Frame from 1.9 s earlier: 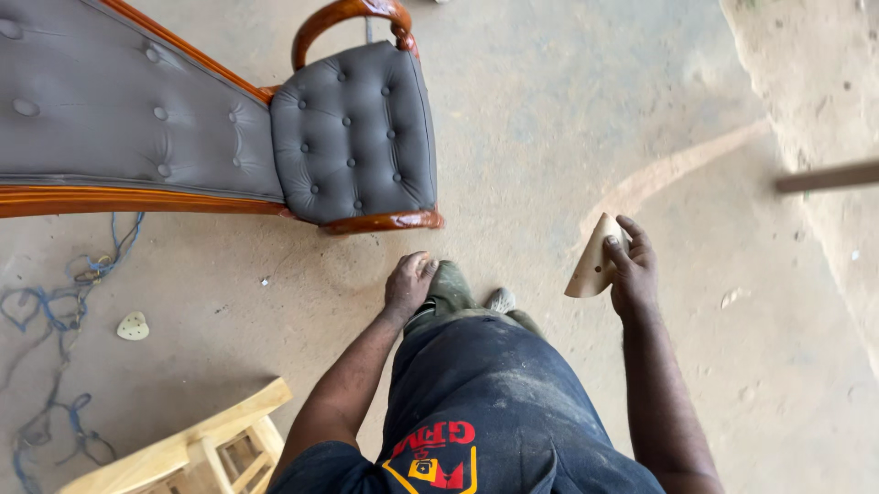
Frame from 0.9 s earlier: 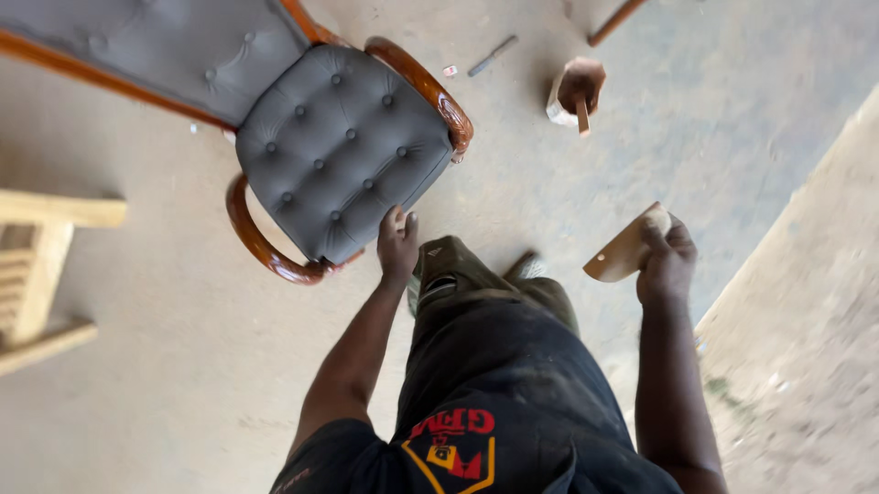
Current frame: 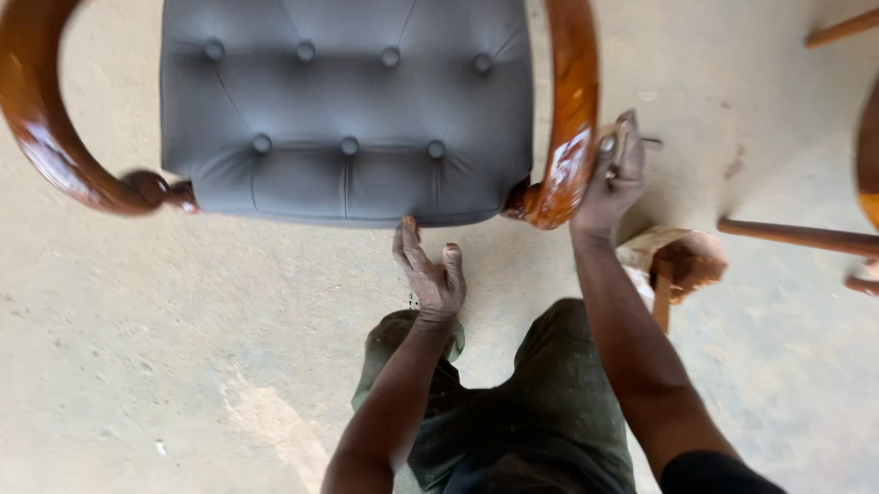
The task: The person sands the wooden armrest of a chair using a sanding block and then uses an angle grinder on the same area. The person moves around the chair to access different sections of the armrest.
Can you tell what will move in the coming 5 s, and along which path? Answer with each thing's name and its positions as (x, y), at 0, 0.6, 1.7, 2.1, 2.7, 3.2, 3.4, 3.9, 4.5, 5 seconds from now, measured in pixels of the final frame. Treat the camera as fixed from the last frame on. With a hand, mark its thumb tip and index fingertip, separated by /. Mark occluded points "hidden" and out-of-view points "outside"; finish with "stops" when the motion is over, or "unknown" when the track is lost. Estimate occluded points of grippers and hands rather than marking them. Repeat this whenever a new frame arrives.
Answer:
folded beige sandpaper disc: (614, 144) (602, 57) (466, 251) (445, 265) (460, 248) (469, 268) (473, 233) (466, 267) (479, 216) (472, 249)
wooden armchair with gray tufted upholstery: (349, 89) (354, 93) (377, 164) (391, 167) (360, 190) (375, 192) (374, 194) (362, 189) (365, 200) (359, 194)
left hand: (453, 249)/(403, 222) (473, 317)/(415, 313) (327, 252)/(242, 299) (342, 234)/(263, 262) (403, 250)/(312, 284) (419, 250)/(319, 283) (419, 249)/(321, 282) (420, 255)/(318, 288) (419, 266)/(317, 296) (418, 274)/(319, 300)
right hand: (606, 144)/(628, 119) (597, 62)/(622, 24) (457, 215)/(452, 201) (413, 238)/(417, 230) (426, 223)/(434, 218) (429, 230)/(436, 219) (437, 209)/(445, 205) (428, 224)/(435, 211) (446, 207)/(449, 199) (438, 218)/(444, 206)

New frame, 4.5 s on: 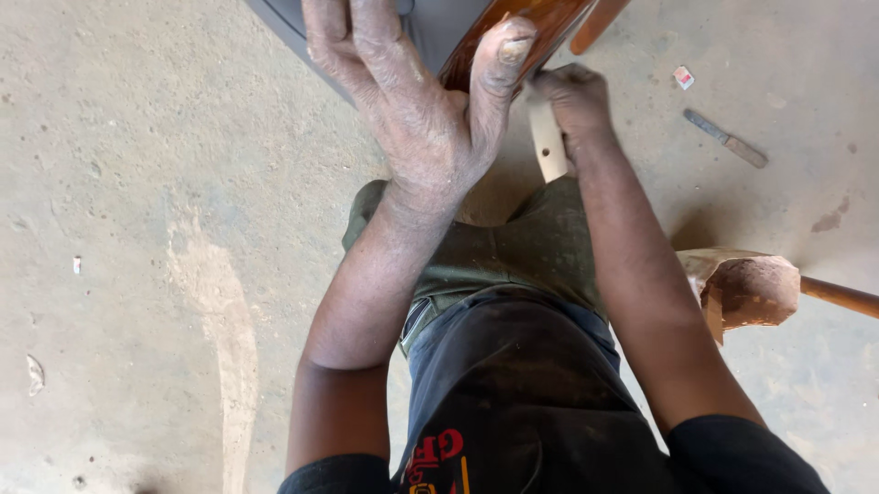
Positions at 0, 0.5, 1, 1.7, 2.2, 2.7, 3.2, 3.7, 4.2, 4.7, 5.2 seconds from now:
folded beige sandpaper disc: (547, 137) (524, 170) (588, 90) (570, 113) (588, 82) (565, 120) (518, 166) (495, 196) (496, 196) (517, 181) (545, 151)
wooden armchair with gray tufted upholstery: (439, 27) (444, 5) outside outside outside outside outside outside outside outside outside
left hand: (513, 55)/outside (506, 67)/outside (481, 58)/outside (473, 64)/outside (469, 69)/outside (481, 62)/outside (490, 51)/outside (498, 60)/outside (502, 57)/outside (495, 60)/outside (479, 68)/outside
right hand: (515, 108)/(521, 104) (504, 111)/(515, 104) (567, 32)/(568, 28) (555, 49)/(559, 41) (572, 29)/(574, 30) (542, 66)/(546, 64) (482, 122)/(488, 119) (468, 135)/(476, 131) (473, 134)/(481, 129) (487, 128)/(492, 119) (518, 93)/(525, 101)

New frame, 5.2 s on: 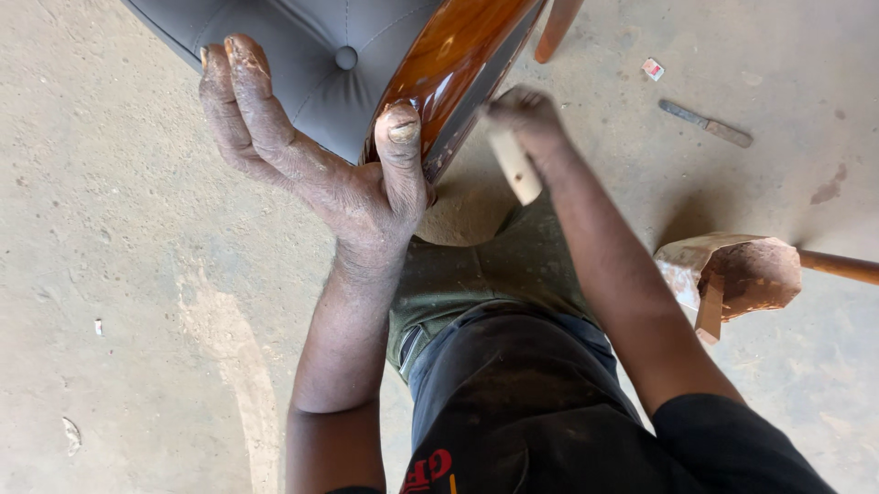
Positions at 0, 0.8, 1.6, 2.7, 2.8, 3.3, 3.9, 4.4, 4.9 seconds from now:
folded beige sandpaper disc: (514, 165) (536, 118) (554, 54) (472, 213) (471, 217) (483, 193) (502, 160) (530, 137) (554, 89)
wooden armchair with gray tufted upholstery: (364, 48) (361, 9) outside (353, 45) (359, 57) (344, 58) (348, 55) (355, 44) (356, 35)
left hand: (402, 120)/(250, 76) (384, 129)/(236, 81) (386, 125)/(242, 79) (412, 105)/(259, 69) (412, 103)/(259, 64) (419, 108)/(259, 70) stops
right hand: (478, 114)/(487, 121) (516, 62)/(518, 61) outside (445, 161)/(452, 151) (439, 169)/(445, 161) (445, 152)/(454, 149) (472, 116)/(481, 117) (497, 87)/(506, 92) (527, 35)/(528, 32)

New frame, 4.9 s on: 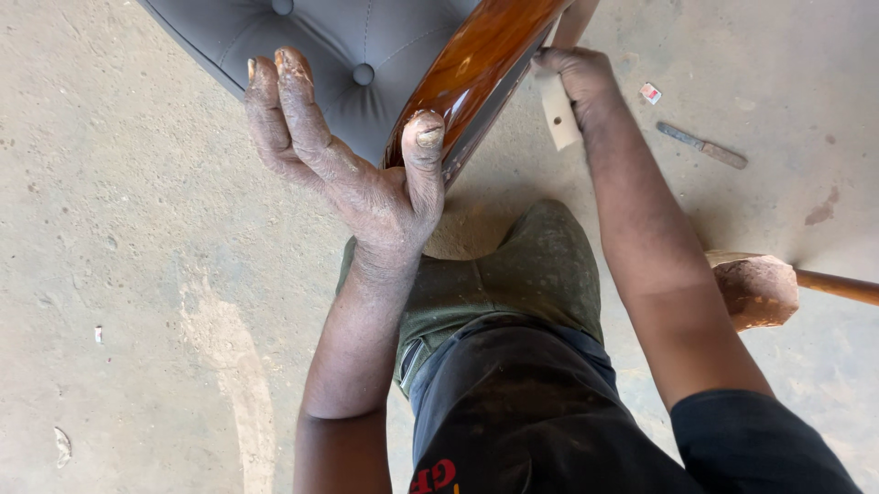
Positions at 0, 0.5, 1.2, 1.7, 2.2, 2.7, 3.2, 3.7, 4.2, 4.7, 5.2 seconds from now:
folded beige sandpaper disc: (556, 110) (549, 119) (520, 165) (492, 223) (477, 211) (514, 158) (477, 205) (470, 215) (469, 223) (459, 220) (465, 215)
wooden armchair with gray tufted upholstery: (382, 52) (361, 21) (382, 22) (393, 33) (394, 40) (392, 32) (395, 60) (392, 73) (391, 73) (398, 43) (381, 82)
left hand: (431, 124)/(294, 76) (427, 116)/(297, 65) (429, 109)/(299, 63) (420, 123)/(291, 76) (418, 119)/(287, 72) (406, 116)/(276, 74) (415, 120)/(281, 77) (422, 129)/(284, 80) (420, 128)/(281, 81) (387, 139)/(255, 89) (431, 203)/(301, 176)
right hand: (531, 59)/(532, 57) (521, 74)/(519, 72) (492, 116)/(503, 120) (456, 182)/(464, 174) (471, 216)/(439, 170) (506, 169)/(485, 119) (470, 220)/(445, 178) (463, 228)/(439, 185) (462, 232)/(446, 187) (447, 238)/(432, 183) (456, 225)/(453, 176)

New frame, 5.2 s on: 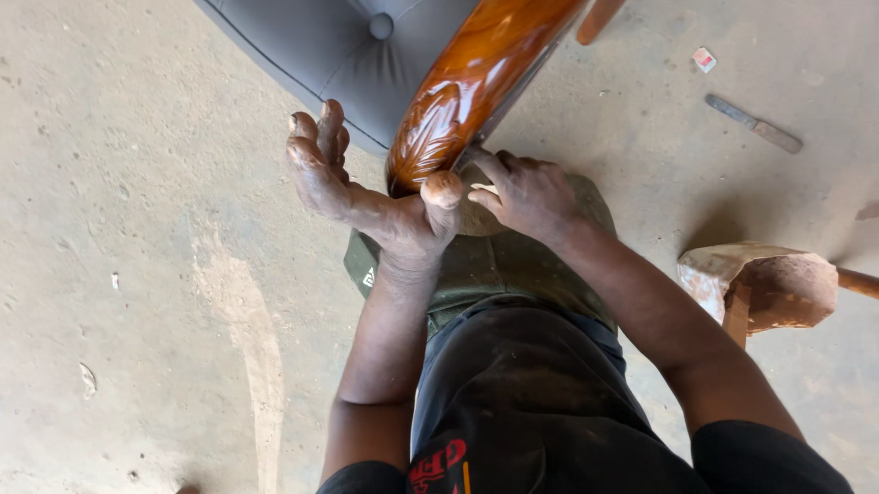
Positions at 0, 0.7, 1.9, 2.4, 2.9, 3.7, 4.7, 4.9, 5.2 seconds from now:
folded beige sandpaper disc: (483, 189) (396, 190) (398, 184) (411, 180) (421, 169) (376, 184) (515, 96) (560, 158) (602, 56)
wooden armchair with gray tufted upholstery: (398, 41) (370, 65) (246, 61) (235, 47) (251, 56) (353, 49) (341, 10) outside outside
left hand: (448, 187)/(303, 149) (239, 167)/(106, 162) (265, 161)/(134, 130) (244, 169)/(127, 130) (227, 165)/(115, 127) (180, 166)/(99, 170) (129, 221)/(35, 207) (104, 221)/(6, 203) (106, 217)/(8, 208)
right hand: (473, 199)/(474, 146) (396, 203)/(365, 147) (393, 193)/(369, 132) (407, 188)/(387, 124) (411, 178)/(408, 107) (375, 193)/(340, 144) (494, 112)/(507, 47) (525, 104)/(528, 86) outside

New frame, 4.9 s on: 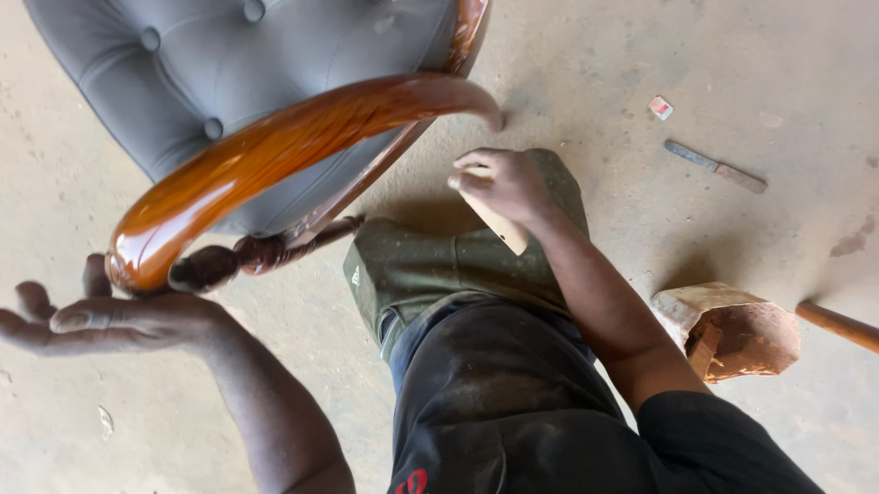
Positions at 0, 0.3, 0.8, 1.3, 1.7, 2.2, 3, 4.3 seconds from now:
folded beige sandpaper disc: (497, 220) (526, 128) (507, 91) (512, 83) (512, 85) (510, 90) (509, 104) hidden
left hand: (67, 325)/outside (71, 319)/outside (96, 319)/(7, 314) (101, 315)/(10, 315) (105, 307)/(18, 315) (110, 303)/(25, 316) (111, 302)/(23, 315) (117, 297)/(29, 309)
right hand: (460, 174)/(464, 156) (497, 82)/(503, 77) (467, 37)/(483, 25) (472, 26)/outside (473, 22)/outside (475, 24)/outside (464, 57)/(472, 43) (531, 82)/(478, 35)

